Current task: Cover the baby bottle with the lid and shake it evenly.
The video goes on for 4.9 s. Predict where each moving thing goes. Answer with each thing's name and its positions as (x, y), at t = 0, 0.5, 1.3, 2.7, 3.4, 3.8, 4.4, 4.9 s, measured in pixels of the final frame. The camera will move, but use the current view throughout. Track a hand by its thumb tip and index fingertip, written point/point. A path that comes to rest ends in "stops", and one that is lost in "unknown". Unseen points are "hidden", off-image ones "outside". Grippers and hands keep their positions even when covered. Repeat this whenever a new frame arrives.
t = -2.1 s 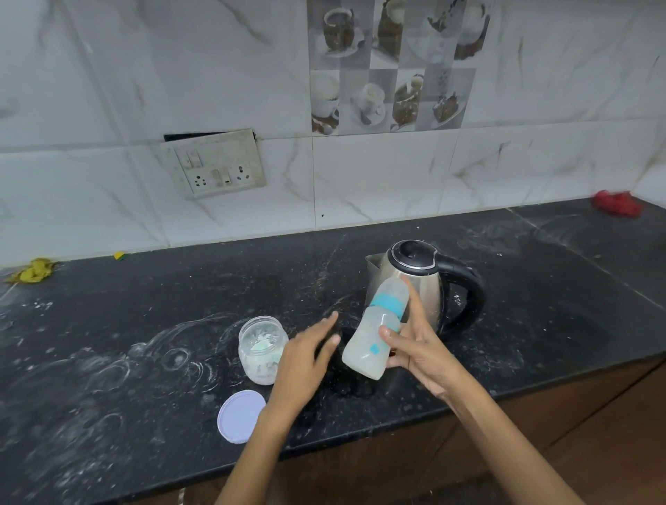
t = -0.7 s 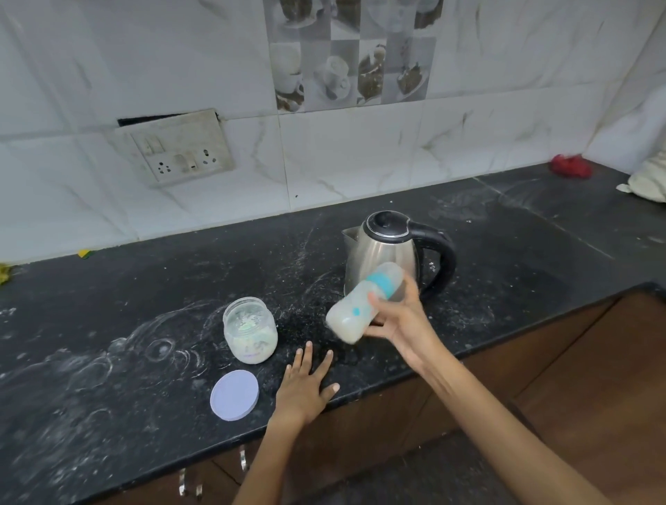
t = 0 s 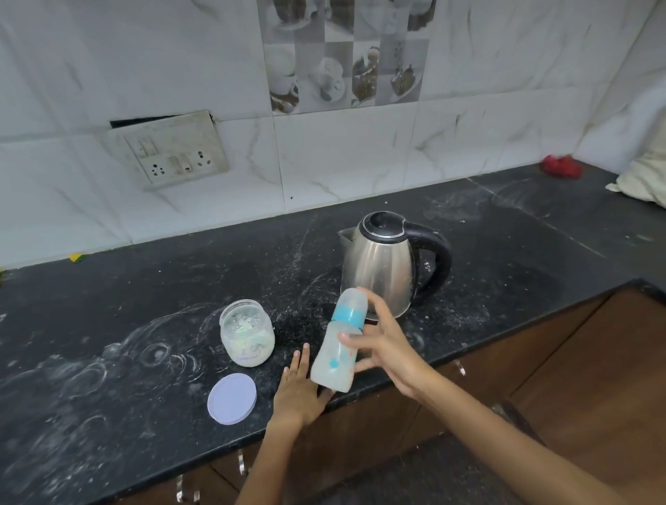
baby bottle with blue collar: (340, 340) (350, 334) (359, 343) (360, 320) (336, 350) (356, 325) (369, 300) (350, 336)
left hand: (332, 383)/(321, 349) (334, 382)/(323, 349) (334, 382)/(323, 348) (334, 381)/(324, 349) (327, 384)/(317, 366) (330, 369)/(321, 351) (329, 366)/(324, 349) (327, 374)/(322, 344)
right hand: (341, 335)/(354, 292) (353, 324)/(369, 289) (350, 321)/(343, 324) (365, 304)/(377, 287) (335, 335)/(346, 302) (350, 307)/(345, 312) (358, 306)/(390, 255) (343, 340)/(363, 287)

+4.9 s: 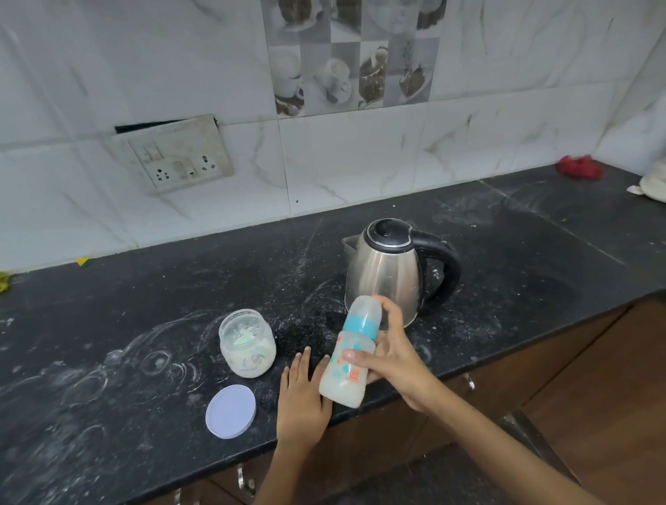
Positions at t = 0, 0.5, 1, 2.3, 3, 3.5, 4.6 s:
baby bottle with blue collar: (352, 352) (356, 344) (370, 335) (355, 330) (353, 343) (370, 323) (373, 312)
right hand: (344, 356)/(366, 300) (351, 338)/(377, 296) (360, 310)/(357, 318) (360, 320)/(370, 283) (355, 337)/(365, 287) (377, 316)/(353, 272) (372, 306)/(393, 277)

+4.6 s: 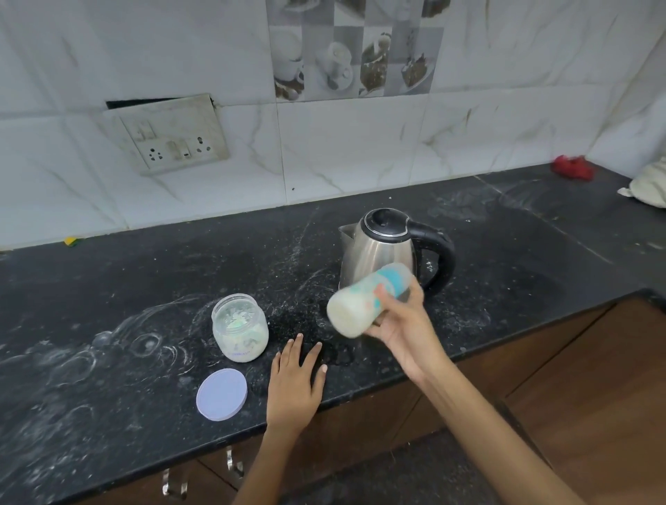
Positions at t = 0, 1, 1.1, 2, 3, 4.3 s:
baby bottle with blue collar: (368, 300) (382, 291) (364, 306) (365, 334) (355, 345) (377, 311)
right hand: (367, 293)/(389, 266) (387, 280)/(403, 257) (368, 297)/(386, 267) (367, 323)/(383, 285) (358, 326)/(371, 297) (391, 287)/(400, 275)

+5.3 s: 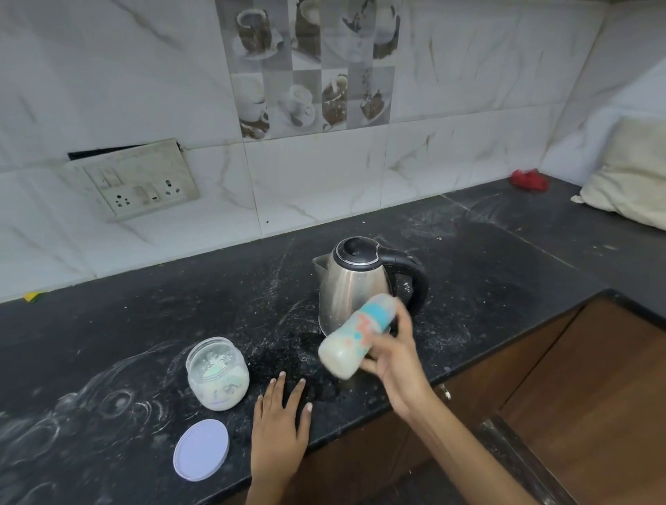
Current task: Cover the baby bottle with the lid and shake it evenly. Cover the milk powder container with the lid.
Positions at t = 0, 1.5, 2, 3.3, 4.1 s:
baby bottle with blue collar: (358, 335) (333, 361) (324, 367) stops
round lavender lid: (201, 450) (201, 450) (201, 450) (240, 383) (211, 354)
left hand: (307, 406)/(305, 386) (307, 404)/(301, 381) (307, 404)/(302, 384) (243, 406)/(196, 371) (235, 382)/(194, 366)
right hand: (357, 338)/(382, 297) (325, 373)/(343, 323) (324, 389)/(341, 350) (239, 368)/(228, 370) (202, 372)/(192, 340)

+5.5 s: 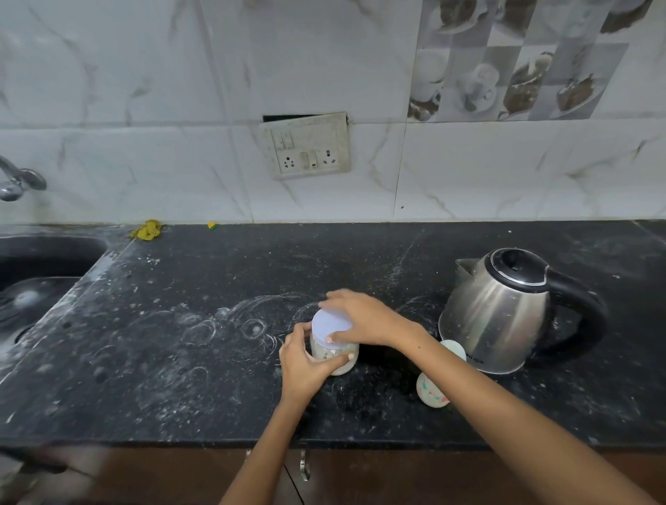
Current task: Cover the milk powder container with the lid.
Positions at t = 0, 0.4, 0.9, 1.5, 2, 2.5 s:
baby bottle with blue collar: (440, 373) (440, 373) (440, 373) (438, 377) (413, 340) (408, 332)
round lavender lid: (333, 326) (333, 326) (329, 324) (333, 324) (341, 315) (343, 313)
clear milk powder jar: (335, 347) (335, 347) (329, 344) (336, 344) (342, 335) (345, 332)
left hand: (352, 355)/(320, 330) (350, 357)/(322, 330) (337, 348)/(322, 332) (352, 346)/(349, 315) (347, 336)/(359, 312) (355, 326)/(357, 296)
right hand: (327, 340)/(326, 314) (319, 348)/(316, 311) (310, 329)/(326, 300) (421, 378)/(415, 335) (422, 345)/(401, 310) (408, 327)/(402, 285)

